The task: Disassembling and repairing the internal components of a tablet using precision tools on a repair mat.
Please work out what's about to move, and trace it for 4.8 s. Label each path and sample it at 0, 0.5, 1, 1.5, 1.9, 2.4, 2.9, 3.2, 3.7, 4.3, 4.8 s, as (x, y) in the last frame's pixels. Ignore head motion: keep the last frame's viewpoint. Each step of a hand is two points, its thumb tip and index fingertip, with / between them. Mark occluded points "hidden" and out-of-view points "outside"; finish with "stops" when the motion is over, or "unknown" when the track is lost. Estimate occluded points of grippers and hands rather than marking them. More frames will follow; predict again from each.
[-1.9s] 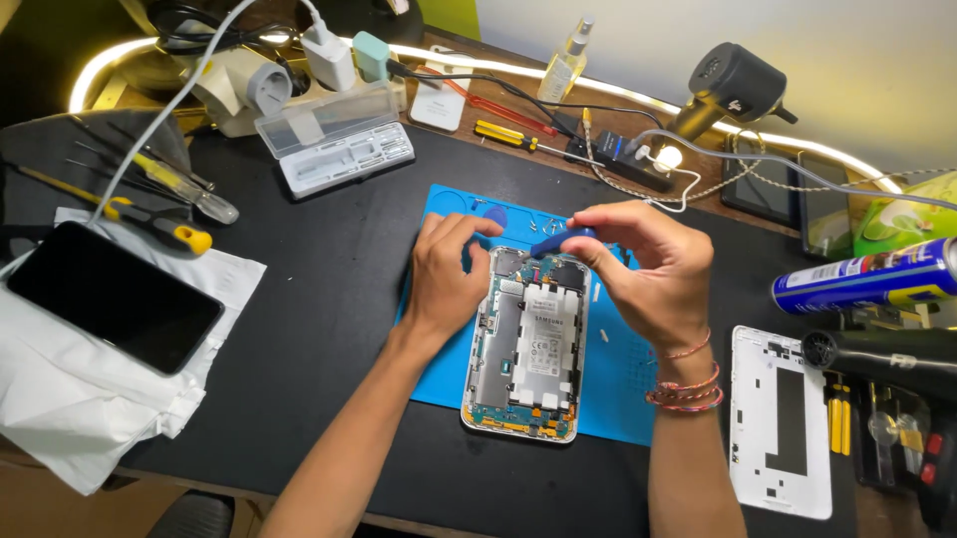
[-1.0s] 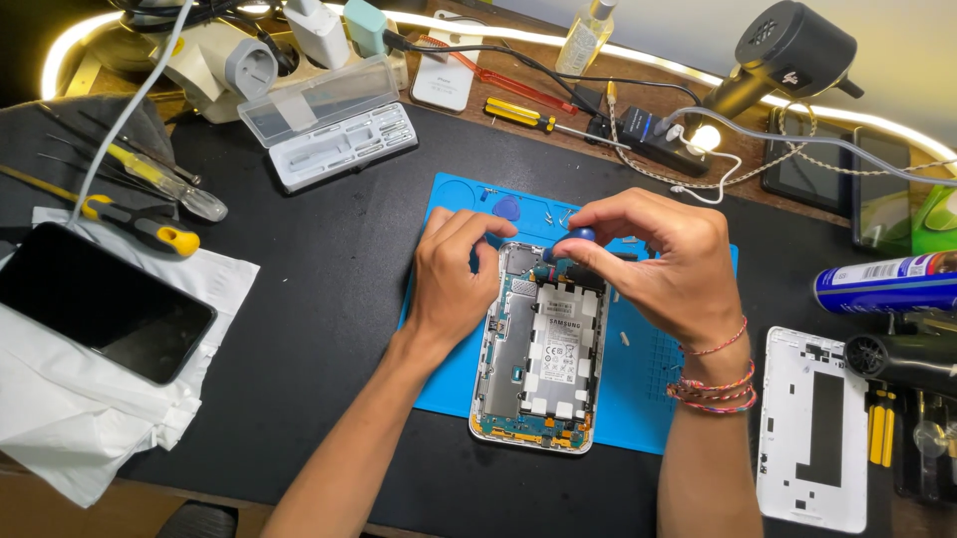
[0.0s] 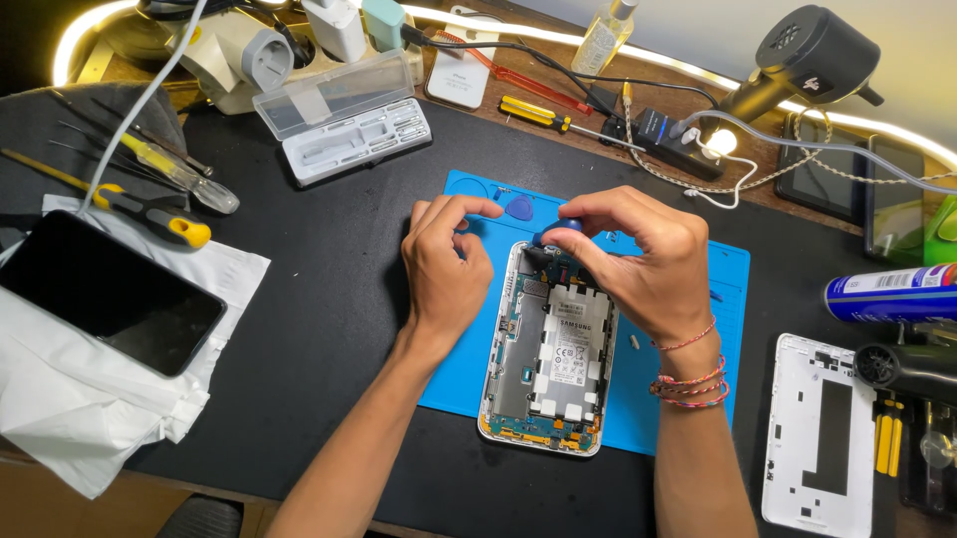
blue-handled precision screwdriver: (559, 230) (550, 225) (542, 227) (539, 227) (530, 226) (536, 230) (538, 229) (526, 225) (553, 226) (724, 276) (727, 283)
left hand: (456, 240)/(495, 218) (531, 248)/(538, 230) (540, 247)/(544, 223) (538, 239)/(546, 223) (529, 234)/(538, 228) (543, 237)/(555, 196) (543, 239)/(549, 195) (539, 238)/(549, 193) (530, 244)/(546, 193) (503, 257)/(526, 198) (510, 273)/(549, 213)
right hand: (550, 226)/(563, 215) (532, 223)/(556, 210) (537, 221)/(538, 213) (533, 223)/(538, 211) (531, 221)/(523, 220) (539, 223)/(532, 216) (542, 220)/(534, 210) (522, 223)/(531, 208) (551, 213)/(579, 209) (770, 281)/(769, 266) (758, 294)/(775, 267)

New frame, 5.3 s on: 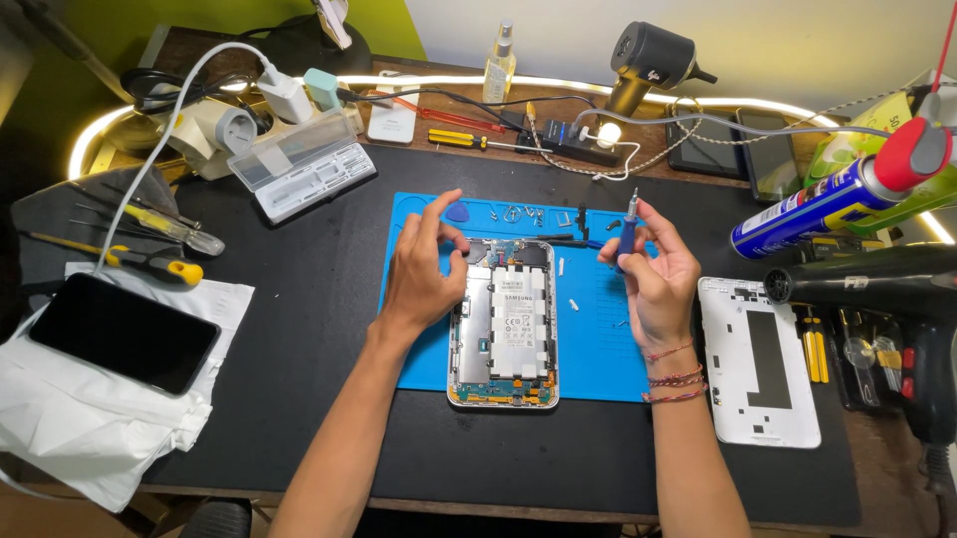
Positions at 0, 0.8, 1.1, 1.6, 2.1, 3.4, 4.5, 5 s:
blue-handled precision screwdriver: (628, 235) (617, 255) (614, 263) (615, 264) (607, 268) (614, 269) (640, 261) (638, 251)
left hand: (452, 258)/(460, 197) (448, 256)/(450, 195) (449, 259)/(455, 198) (453, 260)/(460, 202) (449, 259)/(463, 205) (459, 263)/(468, 212) (488, 270)/(487, 249) (488, 267)/(498, 245)
right hand: (620, 257)/(634, 204) (617, 242)/(616, 223) (614, 245)/(614, 228) (616, 246)/(615, 230) (607, 251)/(606, 233) (616, 255)/(616, 222) (638, 253)/(646, 219) (643, 261)/(644, 230)

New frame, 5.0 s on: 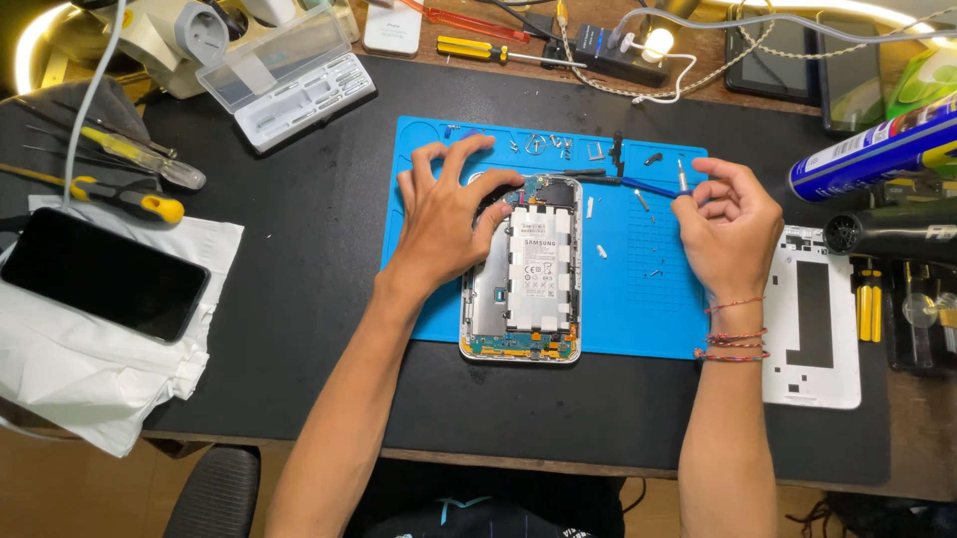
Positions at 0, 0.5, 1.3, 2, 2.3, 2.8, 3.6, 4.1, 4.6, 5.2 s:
blue-handled precision screwdriver: (685, 190) (676, 199) (652, 200) (629, 201) (629, 201) (629, 201) (687, 202) (732, 244) (721, 246) (634, 236)
left hand: (508, 207)/(520, 181) (506, 209)/(521, 178) (440, 183)/(461, 148) (401, 170)/(423, 148) (407, 173)/(426, 150) (417, 185)/(438, 164) (498, 190)/(524, 191) (508, 194)/(522, 193) (508, 193)/(523, 197) (565, 232)/(572, 222)
right hand: (689, 201)/(694, 164) (675, 208)/(680, 181) (614, 202)/(616, 175) (510, 272)/(468, 259) (492, 269)/(444, 274) (502, 269)/(472, 266) (686, 202)/(693, 198) (722, 243)/(708, 239) (712, 248)/(699, 244) (624, 235)/(613, 230)

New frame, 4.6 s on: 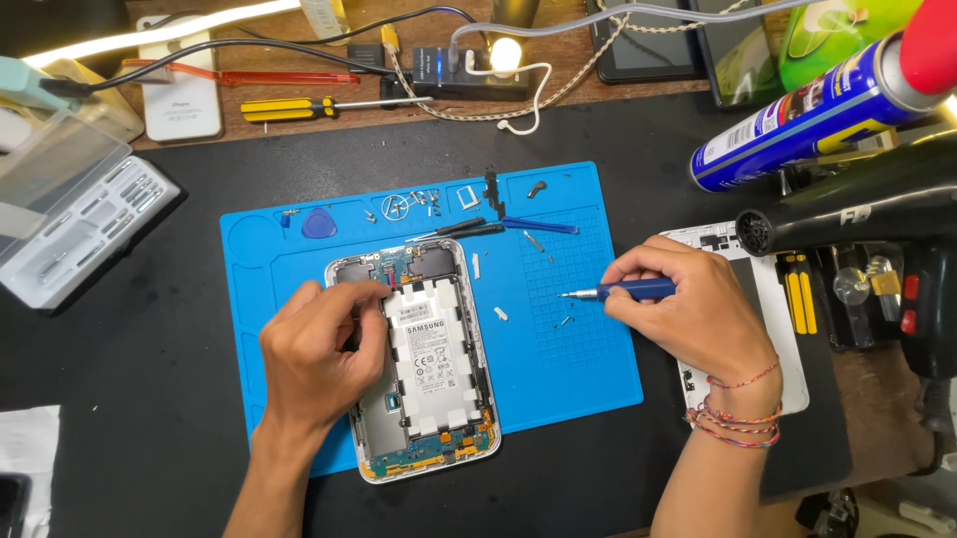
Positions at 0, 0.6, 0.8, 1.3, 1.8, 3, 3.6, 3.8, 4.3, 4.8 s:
blue-handled precision screwdriver: (631, 290) (524, 318) (515, 320) (508, 322) (509, 322) (509, 323) (488, 324) (435, 348) (319, 396) (328, 423)
left hand: (366, 299)/(385, 299) (432, 349)/(436, 338) (431, 347)/(437, 341) (429, 345)/(428, 348) (426, 343)/(420, 346) (422, 345)/(420, 350) (314, 316)/(303, 286) (291, 326)/(278, 297) (248, 316)/(254, 289) (251, 314)/(257, 286)
right hand: (619, 300)/(605, 295) (509, 325)/(495, 322) (500, 325)/(486, 322) (492, 325)/(478, 323) (496, 326)/(482, 324) (494, 326)/(480, 323) (476, 331)/(459, 324) (424, 362)/(409, 344) (299, 430)/(291, 405) (305, 454)/(301, 429)

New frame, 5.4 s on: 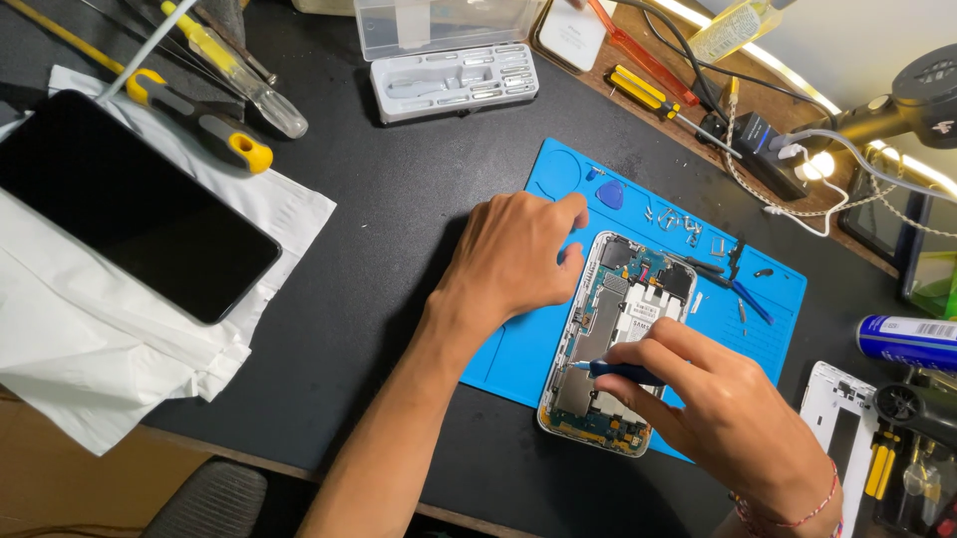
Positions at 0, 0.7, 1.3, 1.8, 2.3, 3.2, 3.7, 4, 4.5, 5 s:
blue-handled precision screwdriver: (619, 371) (630, 381) (639, 396) (644, 402) (648, 396) (642, 402) (651, 418) (660, 392) (662, 406) (675, 408)
left hand: (568, 240)/(573, 228) (573, 348)/(599, 357) (595, 394)/(596, 386) (607, 398)/(610, 392) (616, 406)/(628, 399) (614, 415)/(662, 372) (603, 405)/(655, 391) (619, 407)/(674, 375) (645, 431)/(700, 375) (619, 407)/(678, 367)
right hand: (601, 390)/(615, 367) (586, 378)/(612, 366) (639, 409)/(632, 379) (632, 416)/(636, 382) (639, 396)/(642, 383) (626, 413)/(651, 391) (641, 422)/(649, 402) (634, 402)/(668, 390) (632, 417)/(663, 398) (658, 396)/(665, 392)

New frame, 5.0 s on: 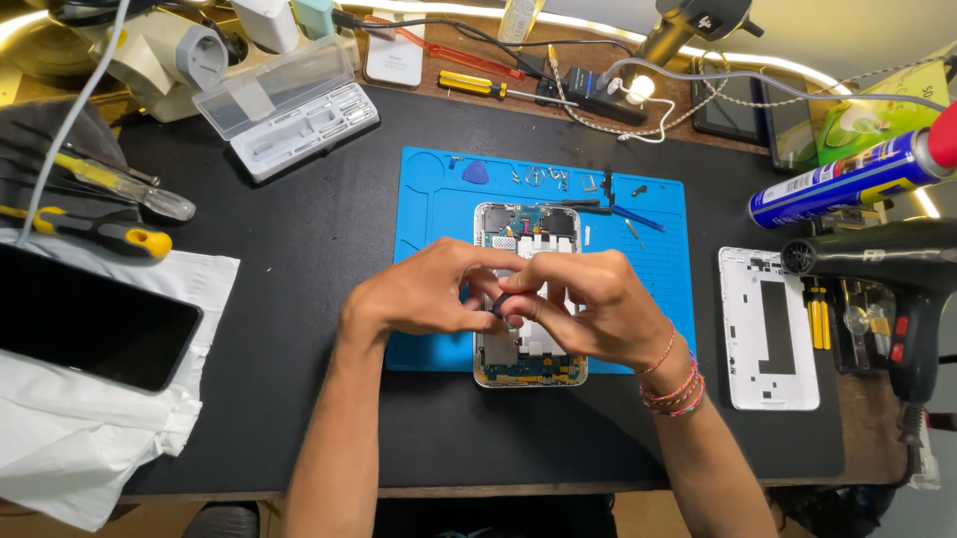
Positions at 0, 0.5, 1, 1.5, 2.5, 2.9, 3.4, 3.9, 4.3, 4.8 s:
blue-handled precision screwdriver: (505, 303) (503, 304) (504, 298) (501, 301) (672, 239) (736, 255) (724, 272) stops
left hand: (504, 331)/(543, 282) (493, 321)/(538, 289) (498, 330)/(535, 232) (489, 325)/(538, 251) (500, 255)/(520, 226) (510, 239)/(532, 223) (539, 243)/(541, 218) (511, 224)/(533, 204) (509, 225)/(532, 210) (539, 233)/(506, 210)
right hand: (504, 303)/(509, 298) (502, 303)/(490, 295) (482, 317)/(517, 305) (490, 312)/(497, 292) (683, 260)/(696, 279) (731, 270)/(749, 295) (720, 277)/(738, 284) (599, 237)/(595, 224) (592, 265)/(598, 221) (585, 321)/(596, 239)

